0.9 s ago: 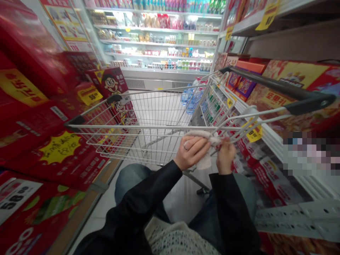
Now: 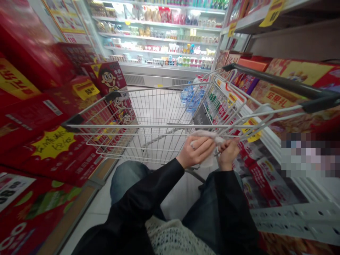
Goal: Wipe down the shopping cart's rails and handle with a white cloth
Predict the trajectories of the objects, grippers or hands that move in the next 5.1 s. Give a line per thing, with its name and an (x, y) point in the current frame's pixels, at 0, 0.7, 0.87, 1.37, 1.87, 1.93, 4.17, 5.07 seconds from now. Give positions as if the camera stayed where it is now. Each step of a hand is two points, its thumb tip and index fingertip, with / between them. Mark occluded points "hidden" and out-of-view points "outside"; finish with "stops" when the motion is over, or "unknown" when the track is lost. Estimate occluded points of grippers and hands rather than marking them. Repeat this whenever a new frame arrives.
white cloth: (207, 145) (211, 142) (199, 150) (192, 153) (226, 146) (210, 143) (100, 133) (158, 140)
left hand: (209, 149)/(215, 146) (205, 143)/(215, 136) (196, 152)/(204, 147) (190, 154)/(198, 150) (226, 141)/(228, 132) (208, 139)/(210, 130) (107, 125)/(108, 126) (161, 140)/(157, 134)

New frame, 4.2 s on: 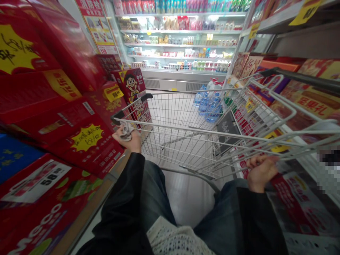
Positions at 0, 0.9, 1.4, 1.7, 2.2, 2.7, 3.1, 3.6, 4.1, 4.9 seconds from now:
white cloth: (125, 132) (175, 142) (146, 134) (201, 156) (172, 145) (185, 151) (196, 157) (176, 153) (177, 157) (244, 144)
metal wire shopping cart: (198, 132) (201, 130) (202, 128) (201, 127) (205, 126) (204, 124) (203, 125) (203, 127) (203, 127) (198, 125)
left hand: (131, 125)/(131, 126) (178, 142)/(174, 136) (151, 132)/(151, 131) (203, 159)/(203, 151) (174, 144)/(172, 142) unknown
right hand: (279, 157)/(260, 166) (275, 155)/(259, 164) (273, 155)/(258, 164) (273, 154)/(259, 163) (272, 153)/(258, 161) (272, 152)/(258, 161) (273, 152)/(258, 161) (258, 155)/(276, 158) (204, 136)/(199, 127) (287, 159)/(269, 156)

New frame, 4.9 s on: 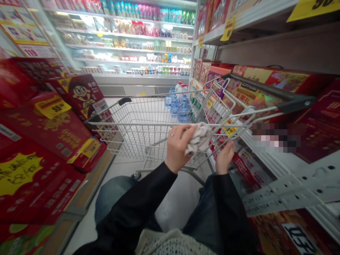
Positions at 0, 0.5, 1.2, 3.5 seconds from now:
white cloth: (198, 138) (185, 124) (100, 128) (132, 162)
metal wire shopping cart: (165, 129) (168, 129) (166, 133) (167, 136)
left hand: (197, 140)/(197, 128) (189, 120)/(184, 124) (108, 122)/(102, 131) (136, 145)/(136, 143)
right hand: (232, 142)/(223, 143) (232, 140)/(222, 146) (234, 142)/(224, 149) (240, 144)/(230, 152)

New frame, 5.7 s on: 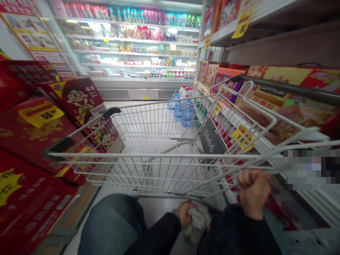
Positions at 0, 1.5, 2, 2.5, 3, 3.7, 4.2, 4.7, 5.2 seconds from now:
white cloth: hidden hidden (177, 177) (182, 168) (103, 168) (224, 173) (105, 170) (156, 172) (210, 174)
metal wire shopping cart: (169, 152) (170, 155) (174, 152) (172, 152) (175, 152) (171, 152) (177, 151) (175, 150) (173, 150)
right hand: (269, 171)/(253, 182) (272, 177)/(255, 183) (274, 177)/(255, 183) (277, 177)/(260, 184) (278, 177)/(258, 184) (279, 178)/(260, 184) stops

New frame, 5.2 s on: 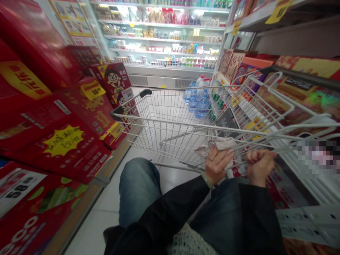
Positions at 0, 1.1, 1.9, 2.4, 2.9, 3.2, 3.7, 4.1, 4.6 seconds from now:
white cloth: (218, 149) hidden (200, 160) (183, 159) (123, 136) (164, 147) (227, 169) (186, 150) (118, 128)
right hand: (277, 152)/(261, 160) (275, 151)/(259, 159) (277, 152)/(260, 159) (275, 151)/(259, 159) (268, 150)/(253, 158) (270, 151)/(255, 158) (272, 151)/(256, 158) (274, 153)/(259, 160) (273, 153)/(258, 160)

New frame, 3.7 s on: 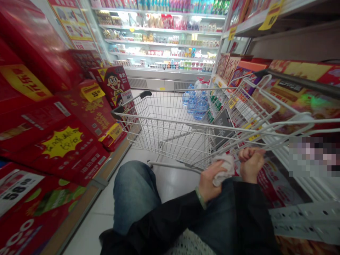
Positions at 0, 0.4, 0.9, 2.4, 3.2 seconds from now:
white cloth: (225, 168) (184, 150) (117, 129) (260, 152) (99, 137)
metal wire shopping cart: (189, 127) (189, 129) (189, 128) (185, 134) (189, 134)
left hand: (222, 177)/(225, 169) (180, 159)/(183, 159) (123, 131)/(118, 126) (255, 176)/(267, 178) (110, 140)/(98, 133)
right hand: (266, 149)/(252, 157) (268, 151)/(255, 159) (267, 152)/(253, 159) (286, 156)/(269, 161) (285, 155)/(268, 163)

